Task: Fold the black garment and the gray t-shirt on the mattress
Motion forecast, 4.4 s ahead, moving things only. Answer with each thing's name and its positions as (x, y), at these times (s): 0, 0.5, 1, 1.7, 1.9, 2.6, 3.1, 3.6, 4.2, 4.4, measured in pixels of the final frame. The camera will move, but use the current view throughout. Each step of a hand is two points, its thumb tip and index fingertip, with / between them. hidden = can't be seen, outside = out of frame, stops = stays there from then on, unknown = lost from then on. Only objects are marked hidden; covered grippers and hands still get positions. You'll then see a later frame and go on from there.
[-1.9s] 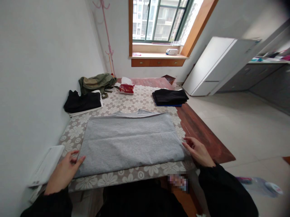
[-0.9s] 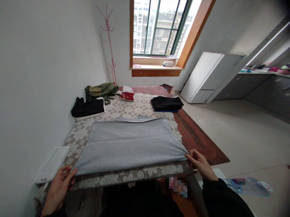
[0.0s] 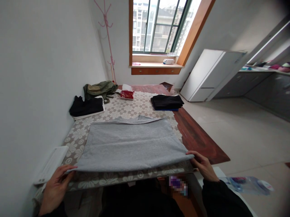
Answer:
gray t-shirt: (131, 145) (130, 136) (132, 153) (131, 153) (132, 154) (131, 154) (142, 135) (156, 147) (157, 149) (158, 150)
left hand: (76, 170)/(76, 169) (75, 139)/(73, 141) (84, 158)/(84, 162) (91, 128)/(88, 130) (88, 132)/(84, 130) unknown
right hand: (190, 158)/(187, 155) (185, 128)/(183, 129) (183, 142)/(180, 143) (164, 118)/(165, 119) (163, 120)/(163, 118) (131, 146)/(128, 142) (159, 116)/(147, 120) (170, 143)/(166, 134) (178, 152)/(173, 137) (176, 148)/(171, 136)

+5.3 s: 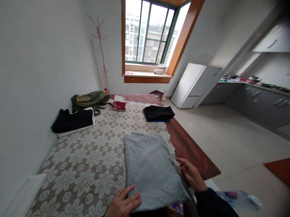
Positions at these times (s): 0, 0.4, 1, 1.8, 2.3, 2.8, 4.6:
gray t-shirt: (152, 169) (149, 170) (148, 165) (145, 170) (125, 174) (119, 180) (119, 155)
left hand: (131, 205)/(141, 202) outside/(141, 203) outside/(164, 185) (111, 201)/(103, 177) (67, 215)/(65, 203) outside (59, 162)/(59, 166)
right hand: (180, 166)/(176, 159) (176, 181)/(176, 173) (174, 175)/(178, 178) (104, 197)/(105, 191) (115, 183)/(104, 177) (109, 167)/(105, 167) (166, 138)/(165, 141)

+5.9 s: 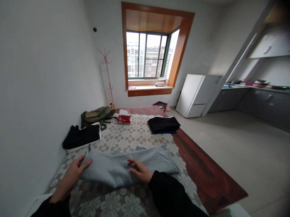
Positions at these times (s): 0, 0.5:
gray t-shirt: (129, 165) (151, 162)
left hand: (98, 156)/(95, 156) (153, 164)/(156, 159)
right hand: (130, 171)/(127, 162) (166, 160)/(161, 149)

